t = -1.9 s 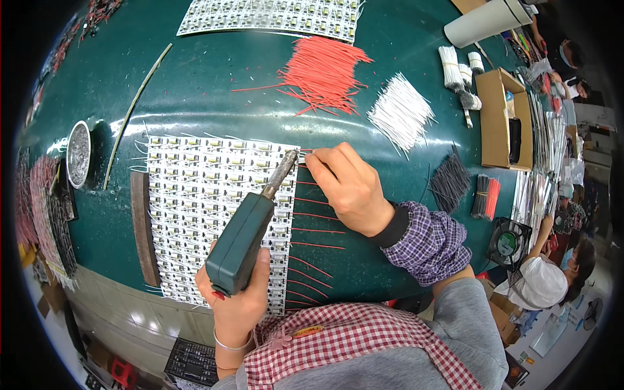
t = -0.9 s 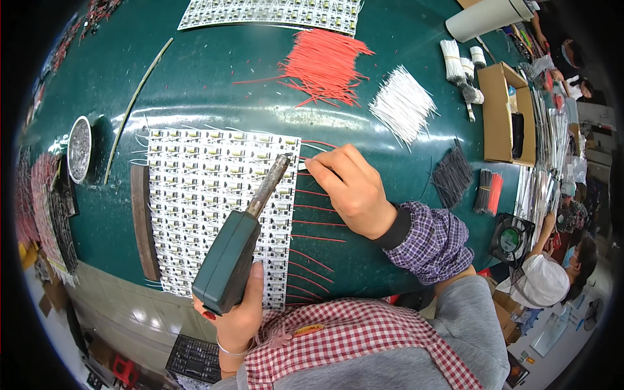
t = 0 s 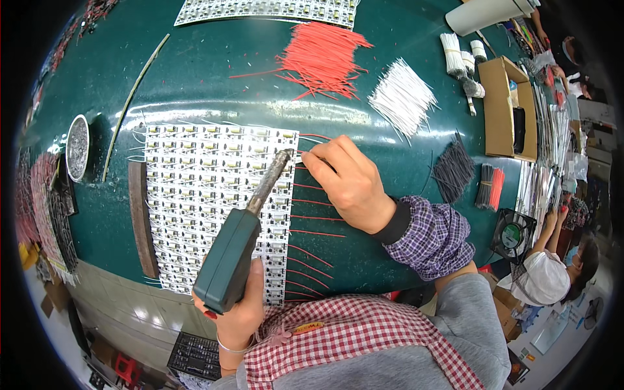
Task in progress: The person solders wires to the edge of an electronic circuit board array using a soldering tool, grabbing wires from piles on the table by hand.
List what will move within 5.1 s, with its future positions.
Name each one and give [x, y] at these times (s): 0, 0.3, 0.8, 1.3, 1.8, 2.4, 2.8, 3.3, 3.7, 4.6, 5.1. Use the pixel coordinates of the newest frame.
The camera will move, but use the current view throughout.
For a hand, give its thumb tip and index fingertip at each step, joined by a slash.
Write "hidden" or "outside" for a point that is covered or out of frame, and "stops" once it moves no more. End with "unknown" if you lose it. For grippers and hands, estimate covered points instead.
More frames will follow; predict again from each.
dark green soldering gun: [236, 241] [233, 245] [236, 255] [243, 252] [233, 260] [237, 269] [243, 265] [232, 273] [238, 279] [241, 283] [238, 290]
small bunch of white wires: [299, 157] [299, 158] [298, 174] [297, 172] [296, 173] [296, 189] [294, 189] [294, 188] [296, 204] [294, 201] [295, 215]
left hand: [256, 261]/[241, 252] [253, 267]/[236, 254] [254, 275]/[238, 263] [258, 271]/[246, 262] [253, 277]/[237, 266] [254, 286]/[238, 275] [258, 284]/[246, 275] [253, 291]/[238, 280] [256, 296]/[239, 286] [260, 300]/[239, 286] [258, 304]/[240, 294]
right hand: [320, 173]/[312, 156] [320, 173]/[311, 156] [319, 191]/[310, 170] [318, 190]/[307, 171] [318, 190]/[307, 170] [318, 205]/[307, 188] [317, 205]/[306, 188] [318, 206]/[304, 186] [317, 217]/[307, 201] [316, 219]/[300, 200] [316, 227]/[305, 212]

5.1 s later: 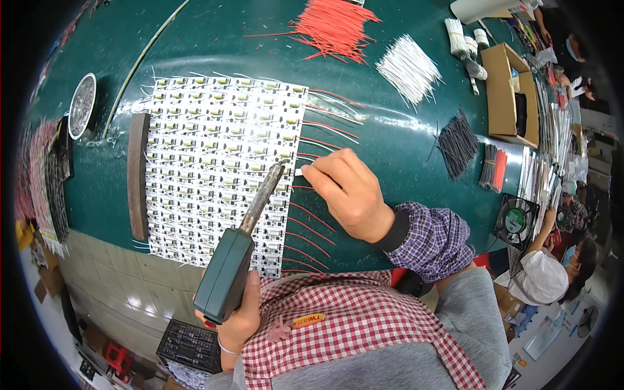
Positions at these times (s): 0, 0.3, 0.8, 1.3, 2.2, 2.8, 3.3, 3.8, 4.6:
dark green soldering gun: [231, 256] [237, 259] [243, 256] [236, 260] [234, 263] [239, 270] [243, 268] [235, 275] [244, 278]
small bunch of white wires: [298, 173] [296, 176] [295, 175] [295, 175] [296, 174] [293, 189] [293, 189] [293, 194] [292, 202]
left hand: [251, 273]/[233, 261] [253, 275]/[237, 264] [255, 273]/[244, 263] [253, 277]/[241, 270] [253, 280]/[238, 270] [252, 284]/[241, 275] [256, 283]/[245, 275] [253, 287]/[240, 280] [256, 293]/[247, 285]
right hand: [319, 188]/[310, 167] [318, 193]/[304, 173] [317, 193]/[304, 173] [316, 193]/[304, 172] [314, 191]/[304, 172] [315, 206]/[302, 188] stops

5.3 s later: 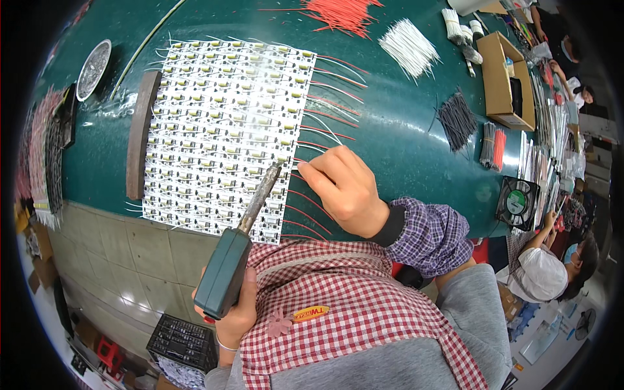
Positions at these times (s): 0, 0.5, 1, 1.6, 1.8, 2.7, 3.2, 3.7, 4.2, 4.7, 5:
dark green soldering gun: [230, 254] [238, 257] [237, 259] [232, 269] [233, 271] [232, 274] [234, 281] [241, 280] [233, 284] [236, 288] [238, 288]
small bunch of white wires: [295, 169] [291, 178] [292, 178] [291, 193] [290, 191] [290, 191] [289, 206] [287, 206] [288, 204] [286, 218] [285, 218]
left hand: [248, 270]/[234, 263] [250, 275]/[240, 265] [251, 274]/[239, 266] [248, 283]/[236, 275] [248, 286]/[238, 277] [247, 289]/[235, 281] [249, 295]/[237, 286] [252, 295]/[243, 288] [248, 298]/[236, 290] [248, 302]/[239, 296] [250, 302]/[241, 296]
right hand: [315, 184]/[304, 166] [311, 195]/[303, 179] [311, 194]/[303, 178] [310, 204]/[300, 190] [310, 204]/[299, 193] [309, 206]/[300, 194] [309, 220]/[299, 209] [308, 218]/[299, 208] [307, 214]/[296, 208] [302, 224]/[294, 221] [302, 225]/[294, 222]

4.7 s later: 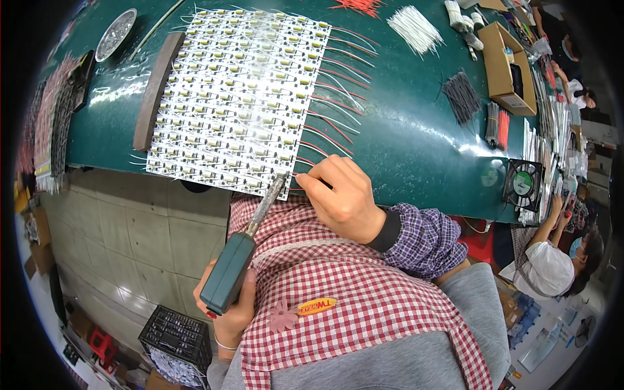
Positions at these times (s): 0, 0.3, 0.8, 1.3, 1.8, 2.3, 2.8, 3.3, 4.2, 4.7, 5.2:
dark green soldering gun: [235, 255] [238, 256] [220, 255] [221, 246] [217, 252] [217, 259] [232, 268] [241, 266] [236, 268] stops
single white wire: hidden hidden hidden hidden hidden [397, 42] [298, 192] [299, 195] [299, 195] [298, 195] [294, 192]
left hand: [247, 272]/[238, 265] [249, 273]/[240, 266] [241, 271]/[222, 254] [237, 264]/[219, 249] [238, 269]/[218, 252] [241, 276]/[221, 257] [247, 283]/[231, 273] [251, 282]/[244, 275] [248, 283]/[238, 274] stops
right hand: [311, 185]/[303, 178] [310, 186]/[303, 180] [308, 185]/[304, 178] [396, 35]/[401, 34] [404, 38]/[407, 36] [399, 49]/[402, 48] [305, 195]/[307, 192] [305, 197]/[308, 193] unknown

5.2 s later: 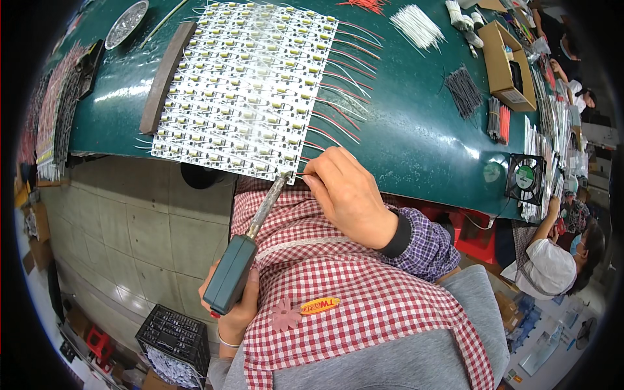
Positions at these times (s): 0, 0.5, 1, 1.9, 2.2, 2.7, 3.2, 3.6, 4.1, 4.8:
dark green soldering gun: [238, 256] [244, 253] [175, 263] [82, 99] [162, 210] [196, 215] [202, 191] [202, 185] [198, 168] [158, 93]
single white wire: [301, 176] [297, 177] hidden hidden hidden [313, 193] [313, 193] [313, 193] [313, 193] hidden
small bunch of black wires: hidden hidden hidden hidden hidden hidden hidden [458, 88] [464, 73] [383, 44]
left hand: [250, 272]/[240, 264] [253, 269]/[244, 261] [203, 271]/[183, 258] [109, 116]/[104, 105] [188, 236]/[164, 200] [224, 241]/[200, 212] [229, 218]/[206, 193] [228, 214]/[207, 187] [227, 199]/[204, 167] [185, 124]/[171, 95]
right hand: [311, 180]/[314, 177] [308, 175]/[310, 172] [306, 174]/[310, 170] [302, 178]/[308, 176] [303, 178]/[308, 174] [410, 115]/[415, 111] [451, 97]/[459, 93] [459, 94]/[460, 90] [471, 84]/[467, 77] [406, 56]/[397, 49]

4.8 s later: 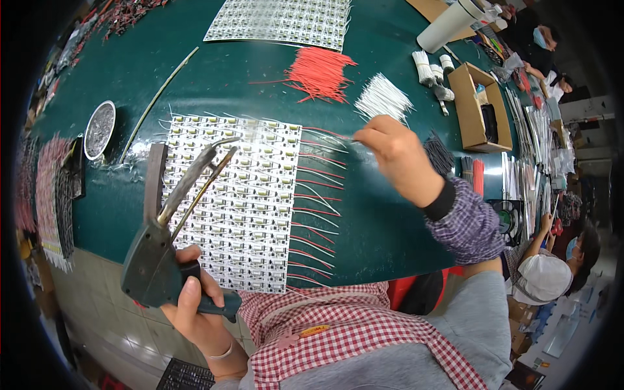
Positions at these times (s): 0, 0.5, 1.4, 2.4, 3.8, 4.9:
dark green soldering gun: [158, 249] [221, 197] [255, 184] [258, 186] [248, 206] [236, 221]
small bunch of black wires: [349, 139] [304, 133] [303, 136] hidden [302, 149] [303, 156]
left hand: [192, 279]/[168, 242] [248, 226]/[224, 202] [266, 208]/[256, 203] [266, 209]/[257, 200] [260, 230]/[244, 219] [254, 241]/[237, 230]
right hand: [373, 148]/[363, 142] [319, 145]/[310, 135] [320, 149]/[309, 134] unknown

